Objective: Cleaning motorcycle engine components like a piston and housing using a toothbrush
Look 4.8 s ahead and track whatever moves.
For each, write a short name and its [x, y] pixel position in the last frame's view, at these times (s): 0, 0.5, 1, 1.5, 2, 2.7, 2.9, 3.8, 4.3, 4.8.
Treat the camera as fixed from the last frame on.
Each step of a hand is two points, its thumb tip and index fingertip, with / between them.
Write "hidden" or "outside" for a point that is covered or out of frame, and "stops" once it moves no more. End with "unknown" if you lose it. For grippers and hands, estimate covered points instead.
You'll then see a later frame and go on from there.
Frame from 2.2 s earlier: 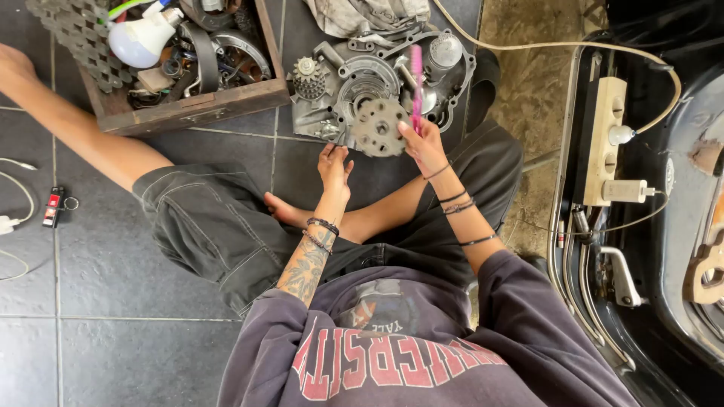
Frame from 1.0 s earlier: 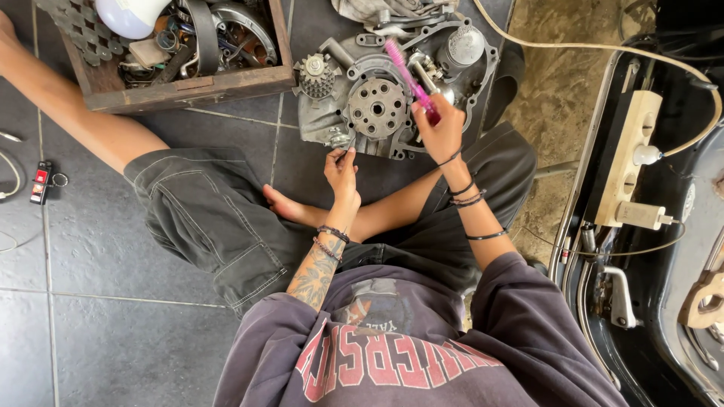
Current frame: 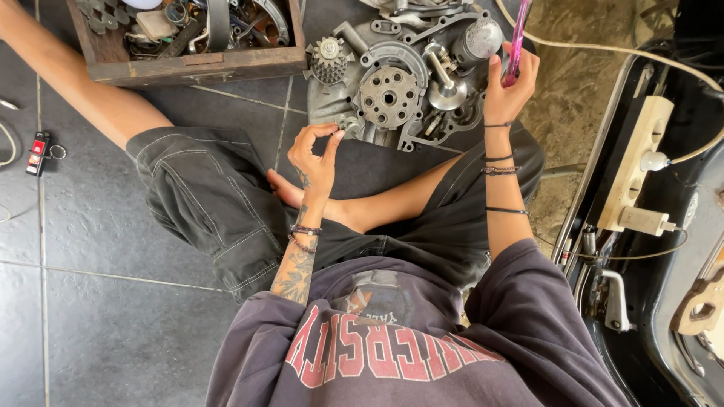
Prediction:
pink toothbrush: [518, 38] [445, 118] [407, 191] [416, 241] [445, 319] [482, 327] [482, 327] [481, 325] [482, 319] [476, 369]
small grey metal fuel valve: [348, 127] [333, 166] [392, 204] [392, 264] [413, 336] [441, 343] [442, 344] [443, 338] [440, 335] [421, 394]
left hand: [341, 129]/[336, 134] [323, 154]/[331, 141] [387, 195]/[382, 179] [398, 307]/[399, 236] outside/[424, 325] [371, 305]/[384, 302] [355, 315]/[392, 285] [223, 207]/[219, 202] [239, 222]/[229, 222] outside/[419, 385]
right hand: [497, 52]/[500, 46] [443, 145]/[440, 137] [391, 213]/[400, 186] [391, 270]/[402, 237] [412, 351]/[430, 309] [444, 362]/[450, 313] [443, 361]/[449, 311] [446, 357]/[450, 306] [440, 350]/[450, 304] outside/[430, 349]

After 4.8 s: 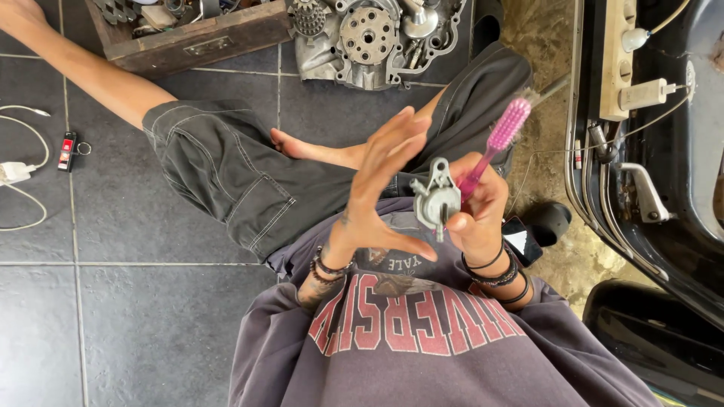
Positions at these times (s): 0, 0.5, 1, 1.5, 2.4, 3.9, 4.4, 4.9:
pink toothbrush: [486, 161] [463, 166] [465, 169] [466, 174] [485, 174] [498, 223] [512, 180] [521, 179]
small grey metal fuel valve: [438, 203] [456, 216] [459, 211] [460, 211] [407, 217] [420, 225] [426, 228] [432, 232]
left hand: [441, 268]/[423, 137] [468, 242]/[447, 183] [424, 238]/[415, 232] [366, 239]/[424, 223] [415, 276]/[378, 144] [435, 281]/[393, 186] [434, 286]/[402, 185] [429, 292]/[422, 190]
right hand: [452, 221]/[441, 175] [472, 205]/[431, 196] [474, 200]/[436, 199] [482, 207]/[438, 199] [498, 191]/[480, 164] [495, 239]/[472, 232] [494, 192]/[485, 197] [503, 200]/[478, 212]

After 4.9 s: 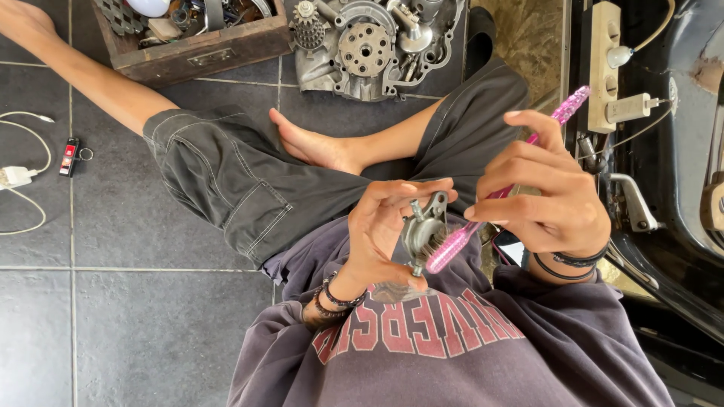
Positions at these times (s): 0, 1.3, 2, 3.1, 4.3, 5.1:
pink toothbrush: [508, 183] [487, 172] [465, 210] [449, 217] [478, 216] [483, 214]
small grey metal fuel valve: [424, 234] [411, 219] [410, 201] [405, 214] [415, 231] [421, 235]
left hand: [422, 291]/[415, 194] [422, 275]/[427, 175] [442, 243]/[412, 163] [395, 265]/[399, 171] [426, 290]/[420, 194] [433, 291]/[430, 200]
right hand: [491, 203]/[469, 215] [473, 182]/[458, 189] [463, 212]/[457, 202] [443, 226]/[443, 216] [475, 216]/[463, 206] [488, 216]/[472, 207]

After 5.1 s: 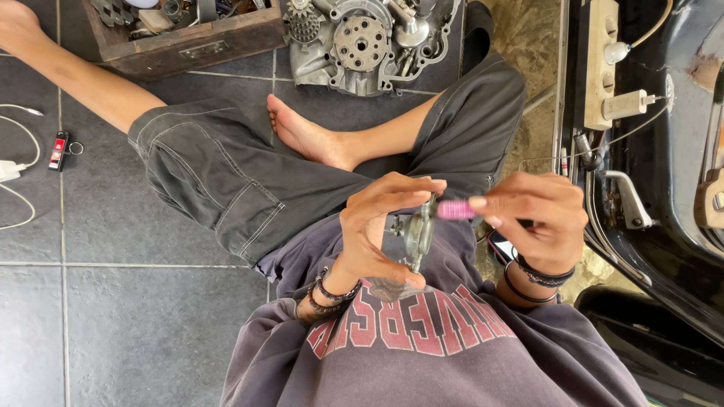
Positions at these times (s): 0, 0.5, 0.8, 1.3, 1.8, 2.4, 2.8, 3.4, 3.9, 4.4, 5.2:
pink toothbrush: [481, 210] [473, 228] [470, 213] [474, 219] [475, 192] [483, 178] [493, 176] [470, 199] [457, 204] [440, 219] [441, 202]
small grey metal fuel valve: [417, 232] [414, 234] [415, 228] [415, 232] [420, 220] [419, 229] [417, 219] [424, 225] [421, 210] [413, 203] [401, 185]
left hand: [429, 289]/[427, 196] [421, 289]/[425, 198] [422, 285]/[418, 193] [420, 292]/[421, 193] [431, 279]/[421, 183] [429, 284]/[428, 188] [431, 270]/[432, 181] [439, 277]/[436, 185] [434, 265]/[422, 168] [432, 254]/[409, 167] [409, 227]/[379, 148]
right hand: [486, 212]/[470, 203] [475, 234]/[467, 230] [464, 218]/[458, 207] [478, 218]/[469, 212] [470, 204]/[462, 200] [470, 195]/[466, 194] [469, 191]/[465, 198] [467, 201]/[465, 194] [453, 221]/[455, 202] [439, 226]/[442, 213] [444, 202]/[438, 196]

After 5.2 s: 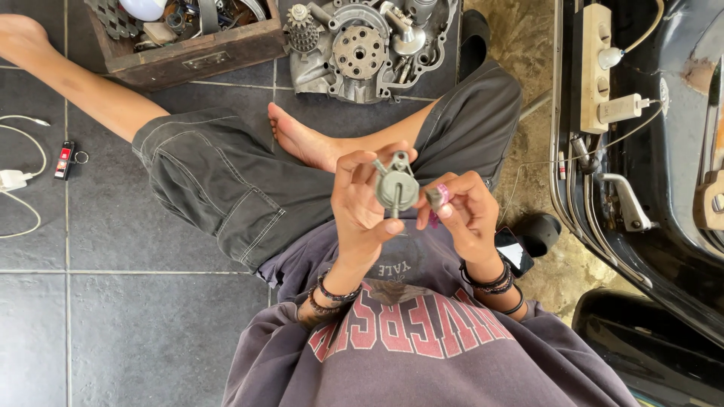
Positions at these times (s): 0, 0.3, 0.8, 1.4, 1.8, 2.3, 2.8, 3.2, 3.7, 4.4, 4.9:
pink toothbrush: [438, 206] [451, 208] [468, 207] [449, 218] [436, 216] [443, 204] [441, 223] [438, 233] [436, 235] [434, 214] [438, 201]
small grey metal fuel valve: [397, 189] [415, 191] [420, 191] [411, 195] [414, 195] [396, 194] [413, 199] [411, 196] [407, 198] [403, 206] [405, 210]
left hand: [405, 230]/[375, 153] [430, 229]/[383, 146] [438, 235]/[391, 150] [422, 245]/[406, 167] [432, 244]/[410, 172] [383, 239]/[395, 167] [426, 247]/[407, 174] [426, 241]/[402, 176] [422, 246]/[400, 174] [377, 244]/[407, 179] [378, 239]/[405, 184]
right hand: [440, 206]/[435, 200] [460, 210]/[458, 200] [472, 209]/[469, 200] [445, 222]/[450, 209] [429, 218]/[439, 206] [449, 209]/[446, 187] [449, 210]/[443, 182] [442, 213]/[437, 183] [440, 218]/[436, 189] [442, 219]/[440, 194] [445, 215]/[445, 196]

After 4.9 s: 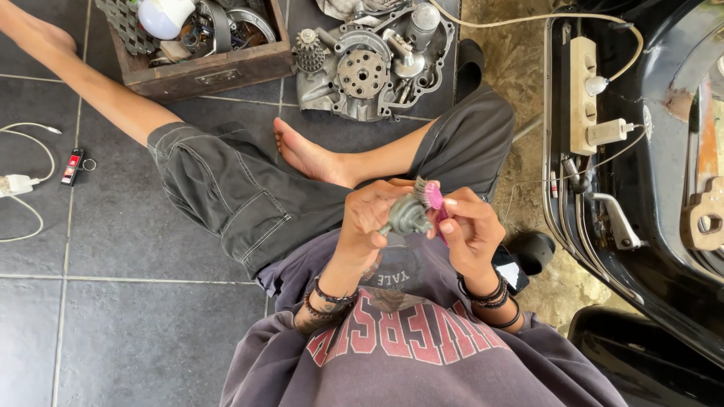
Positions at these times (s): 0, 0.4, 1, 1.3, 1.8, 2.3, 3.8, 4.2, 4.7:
pink toothbrush: [438, 208] [430, 215] [423, 221] [428, 216] [433, 209] [437, 209] [458, 213] [473, 198] [502, 171]
small grey metal fuel valve: [407, 215] [400, 205] [393, 207] [402, 209] [398, 197] [396, 205] [423, 236] [425, 226] [425, 226]
left hand: [381, 241]/[407, 191] [380, 243]/[401, 180] [373, 243]/[392, 182] [385, 243]/[398, 183] [382, 235]/[397, 173] [383, 244]/[390, 185] [407, 282]/[424, 208] [416, 268]/[433, 206] [411, 260]/[429, 200]
right hand: [445, 221]/[445, 203] [434, 225]/[437, 203] [425, 230]/[429, 206] [429, 226]/[436, 203] [439, 219]/[437, 196] [447, 222]/[442, 201] [458, 217]/[450, 207] [456, 208]/[443, 222] [497, 178]/[478, 184]

